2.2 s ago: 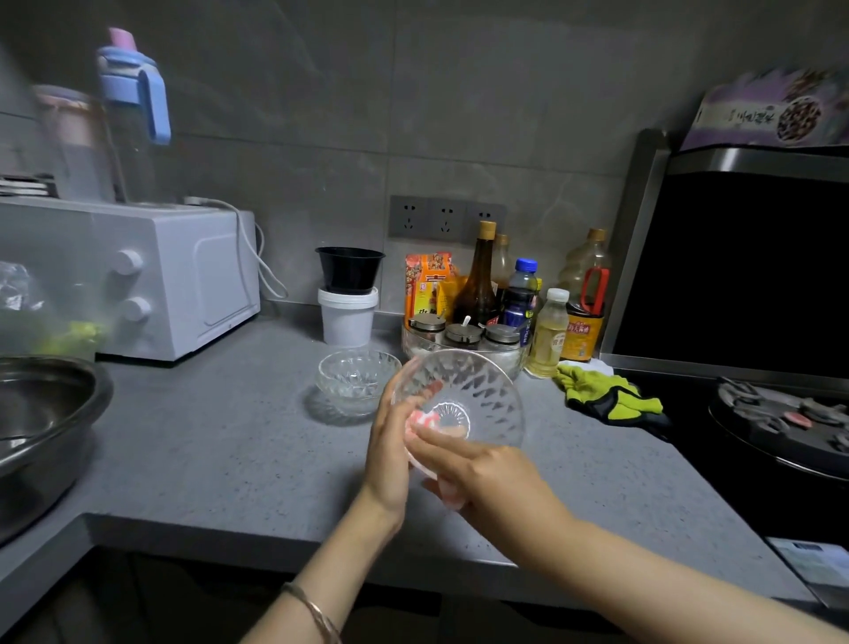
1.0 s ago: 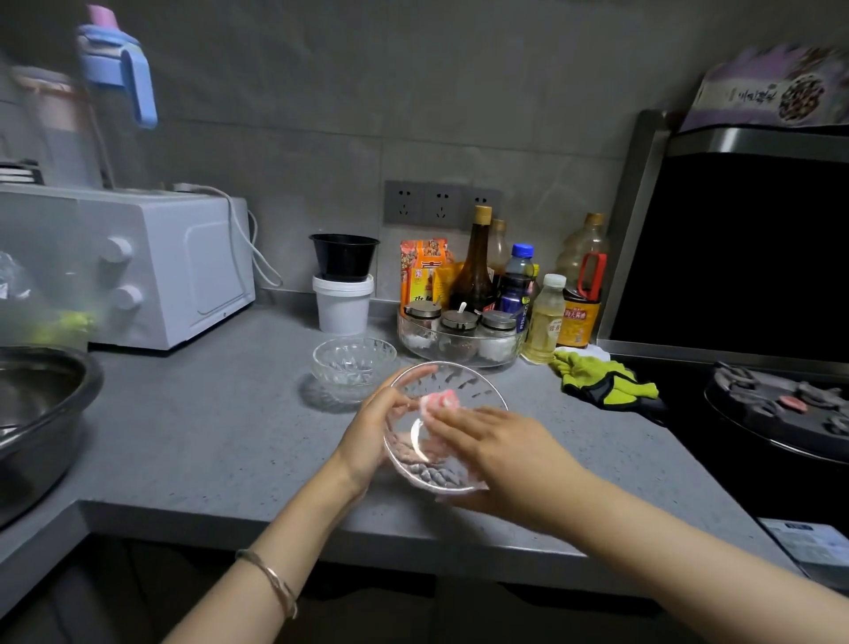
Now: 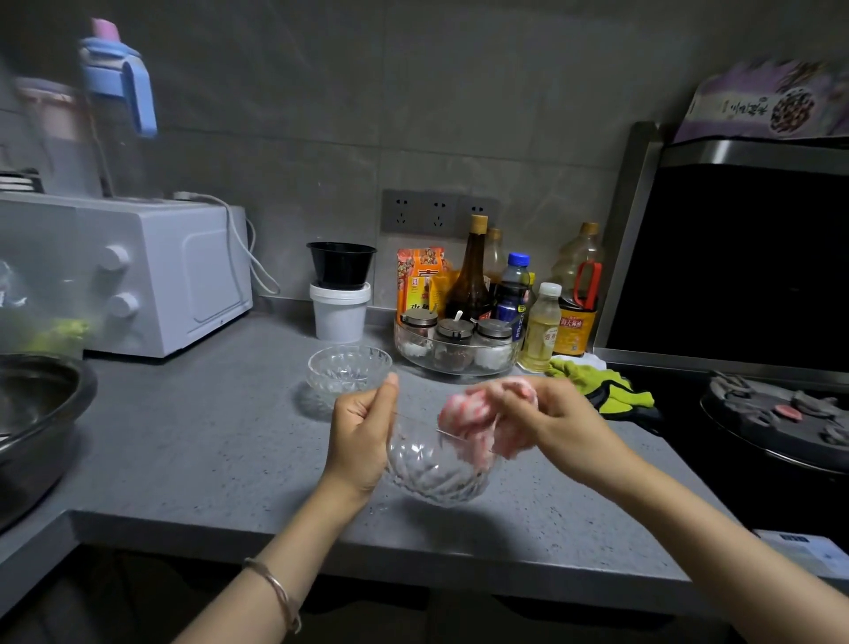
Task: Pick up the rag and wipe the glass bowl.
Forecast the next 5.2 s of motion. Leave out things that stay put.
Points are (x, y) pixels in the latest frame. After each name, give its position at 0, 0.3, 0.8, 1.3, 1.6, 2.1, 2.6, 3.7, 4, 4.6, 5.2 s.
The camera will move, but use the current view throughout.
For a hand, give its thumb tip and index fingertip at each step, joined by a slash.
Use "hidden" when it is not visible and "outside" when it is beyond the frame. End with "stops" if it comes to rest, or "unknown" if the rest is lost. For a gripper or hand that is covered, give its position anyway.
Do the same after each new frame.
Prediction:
patterned clear glass bowl: (440, 459) (435, 442) (437, 446) (449, 455) (443, 433) (444, 435) (443, 425) (454, 434) (473, 458) (419, 416) (423, 421)
pink and white striped rag: (483, 417) (462, 426) (477, 426) (481, 431) (495, 415) (496, 416) (498, 413) (509, 414) (512, 426) (530, 396) (426, 399)
left hand: (399, 376)/(387, 434) (380, 370)/(386, 427) (388, 381)/(398, 401) (443, 367)/(417, 432) (392, 361)/(428, 387) (399, 359)/(433, 380) (394, 356)/(435, 379) (410, 371)/(447, 382) (468, 378)/(460, 428) (367, 360)/(398, 376) (378, 367)/(418, 383)
right hand: (487, 388)/(465, 400) (489, 369)/(446, 405) (455, 399)/(450, 427) (453, 384)/(453, 425) (475, 368)/(465, 413) (485, 373)/(463, 404) (481, 360)/(456, 396) (495, 367)/(464, 396) (479, 372)/(472, 409) (555, 372)/(514, 361) (426, 421)/(423, 363)

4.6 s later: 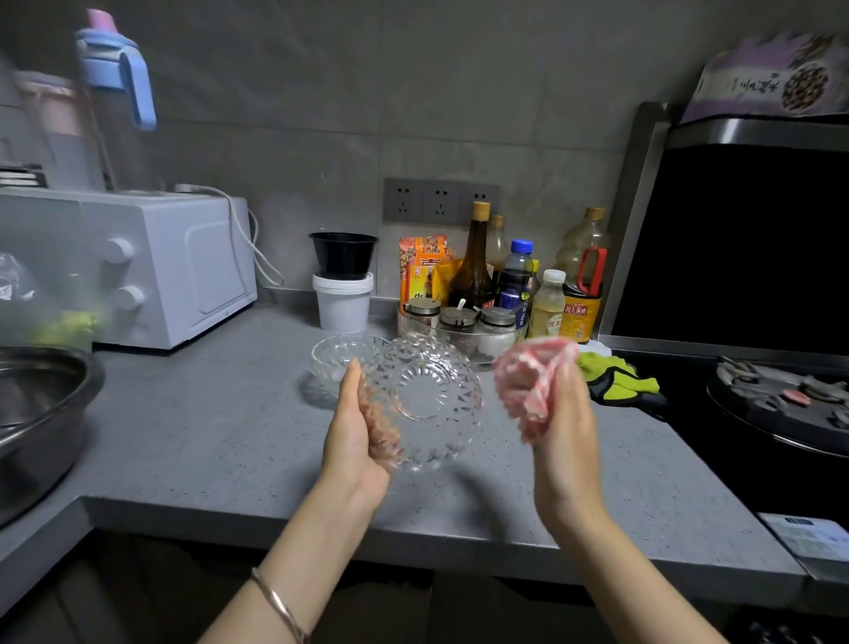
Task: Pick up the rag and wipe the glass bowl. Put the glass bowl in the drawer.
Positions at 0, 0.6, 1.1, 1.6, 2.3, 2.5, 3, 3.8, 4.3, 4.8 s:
patterned clear glass bowl: (419, 402) (424, 407) (428, 400) (435, 430) outside outside outside outside outside outside
pink and white striped rag: (531, 381) (427, 384) (445, 401) (501, 422) (501, 463) stops
left hand: (367, 347)/(398, 363) (378, 354)/(419, 370) (389, 342)/(412, 375) (396, 367)/(415, 390) outside/(816, 551) outside outside outside outside outside
right hand: (555, 357)/(514, 347) (425, 406)/(422, 349) (428, 444)/(436, 370) (493, 401)/(478, 406) outside/(838, 557) outside outside outside outside outside

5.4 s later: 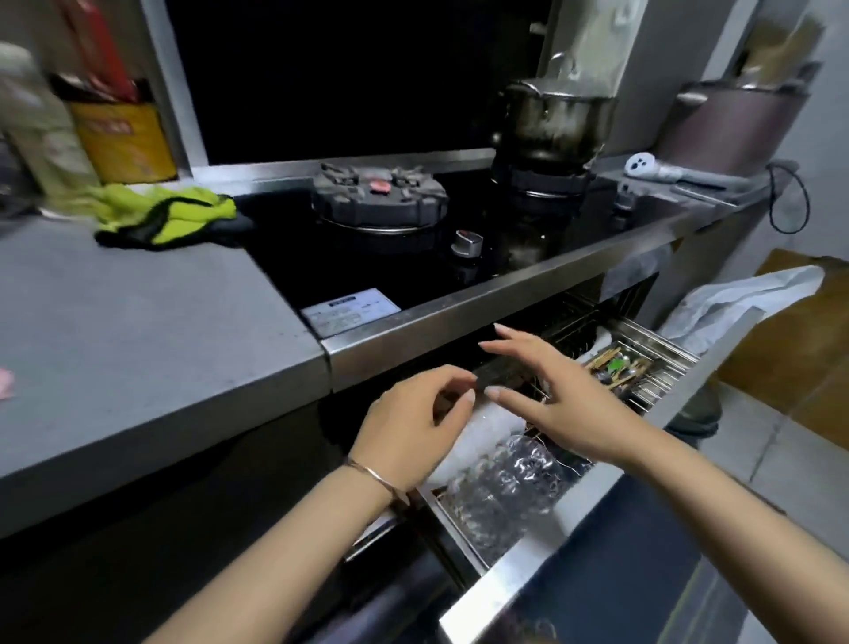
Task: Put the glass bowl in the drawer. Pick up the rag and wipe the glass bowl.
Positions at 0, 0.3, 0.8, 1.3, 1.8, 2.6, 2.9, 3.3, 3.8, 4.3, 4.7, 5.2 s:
pink and white striped rag: (5, 385) (5, 385) (5, 385) outside outside outside outside outside outside outside outside outside
left hand: (474, 392)/(481, 377) (182, 331)/(211, 308) outside outside outside unknown
right hand: (485, 391)/(474, 339) (250, 413)/(235, 320) outside outside outside outside unknown

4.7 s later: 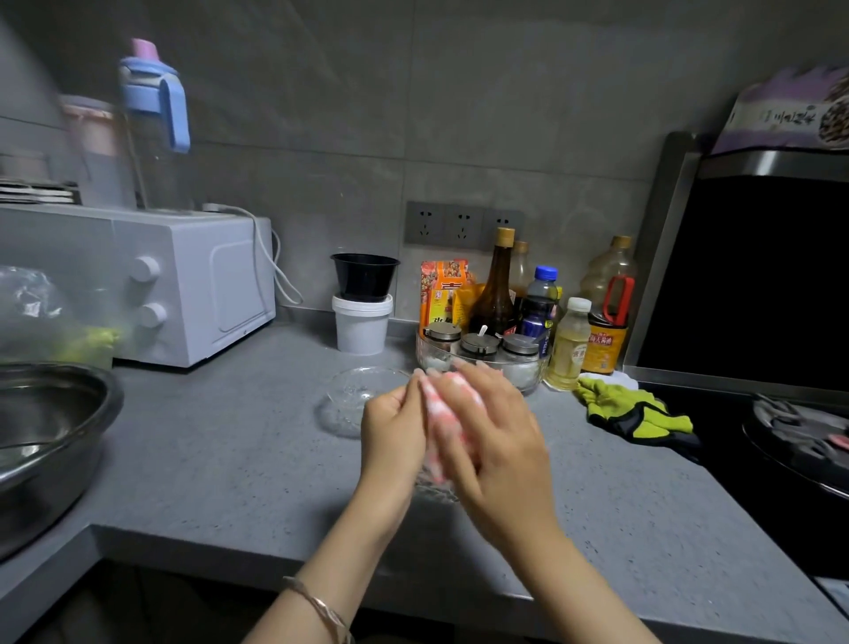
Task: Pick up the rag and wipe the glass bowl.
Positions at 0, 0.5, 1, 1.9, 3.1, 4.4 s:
patterned clear glass bowl: (448, 445) (465, 459) (448, 432) (469, 441) (467, 442) (465, 423)
pink and white striped rag: (446, 418) (487, 414) (456, 435) (506, 393) (504, 404) (495, 433)
left hand: (420, 368)/(443, 405) (441, 370)/(441, 430) (406, 367)/(420, 393) (469, 362)/(456, 405) (454, 356)/(466, 404) (436, 350)/(453, 396)
right hand: (447, 408)/(434, 368) (478, 378)/(484, 430) (443, 449)/(446, 382) (512, 370)/(472, 370) (510, 387)/(477, 362) (494, 444)/(508, 374)

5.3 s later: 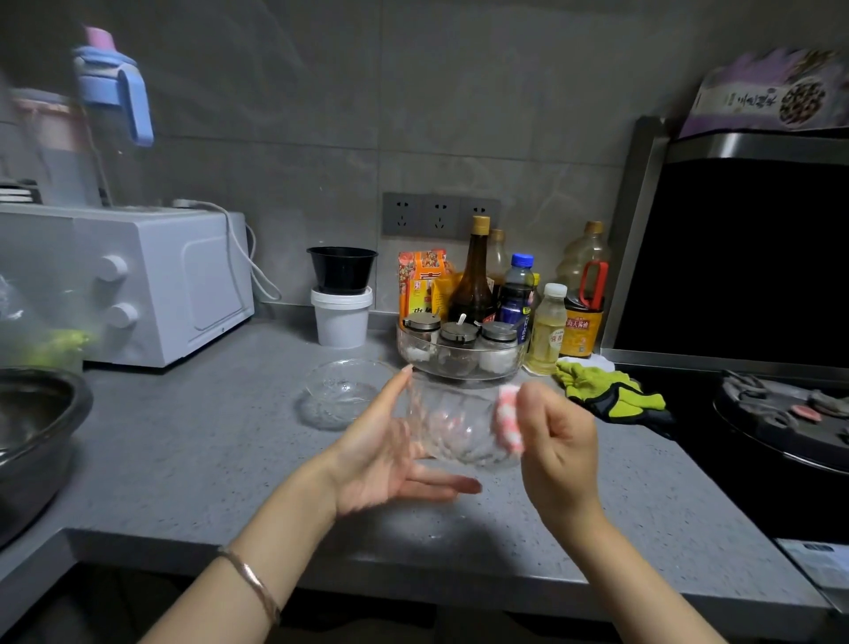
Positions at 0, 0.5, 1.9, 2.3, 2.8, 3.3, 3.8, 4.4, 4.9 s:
patterned clear glass bowl: (462, 422) (451, 398) (453, 420) (482, 427) (476, 420) (470, 420) (475, 408) (465, 432) (463, 433)
pink and white striped rag: (508, 420) (460, 430) (423, 459) (439, 451) (443, 449) (444, 449) (452, 439) (436, 461) (420, 448)
left hand: (420, 371)/(466, 417) (414, 387)/(424, 355) (414, 389)/(435, 362) (446, 404)/(456, 366) (442, 414)/(444, 373) (441, 420)/(439, 372) (448, 406)/(439, 358) (434, 421)/(434, 382) (431, 423)/(429, 382)
right hand: (526, 378)/(501, 437) (450, 419)/(431, 385) (467, 533)/(430, 465) (422, 481)/(420, 452) (439, 501)/(426, 453) (435, 493)/(424, 456) (443, 487)/(440, 451) (425, 513)/(417, 468) (409, 496)/(415, 475)

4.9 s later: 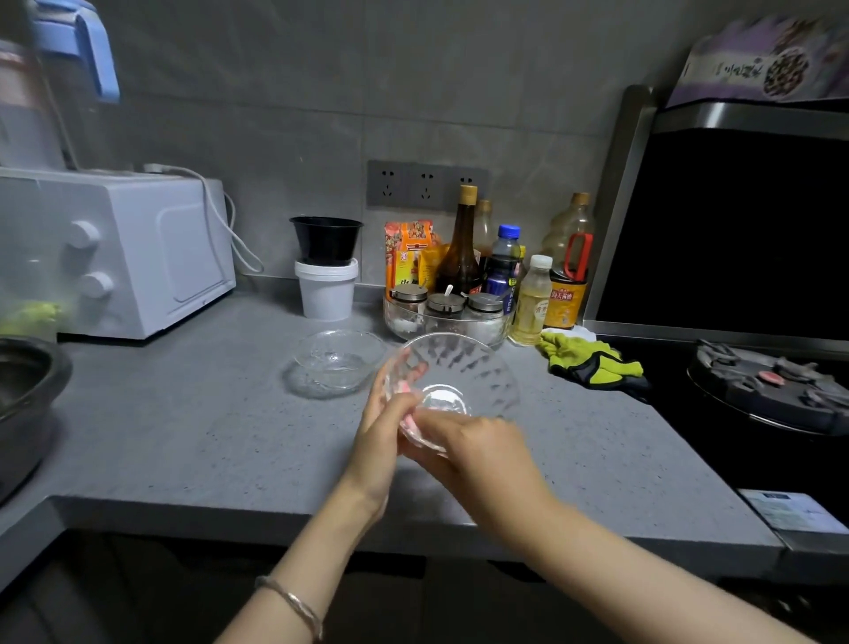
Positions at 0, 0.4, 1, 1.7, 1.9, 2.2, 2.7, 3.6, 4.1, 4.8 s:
patterned clear glass bowl: (452, 396) (438, 439) (449, 435) (443, 428) (442, 431) (442, 444) (439, 422) (457, 415) (453, 404) (470, 405)
pink and white striped rag: (410, 410) (444, 442) (416, 432) (422, 464) (446, 455) (459, 429) (482, 390) (500, 390) (511, 381) (520, 375)
left hand: (420, 386)/(418, 347) (407, 402)/(434, 372) (413, 410)/(436, 373) (414, 398)/(425, 357) (396, 365)/(430, 374) (417, 364)/(389, 415) (403, 353)/(386, 397) (403, 339)/(428, 376) (407, 330)/(436, 362) (434, 315)/(447, 377)
right hand: (400, 455)/(405, 437) (505, 464)/(453, 439) (432, 517)/(422, 423) (431, 491)/(419, 465) (430, 485)/(437, 468) (457, 449)/(441, 427) (485, 367)/(483, 380) (465, 368)/(476, 395) (487, 351)/(493, 393) (483, 344)/(501, 383)

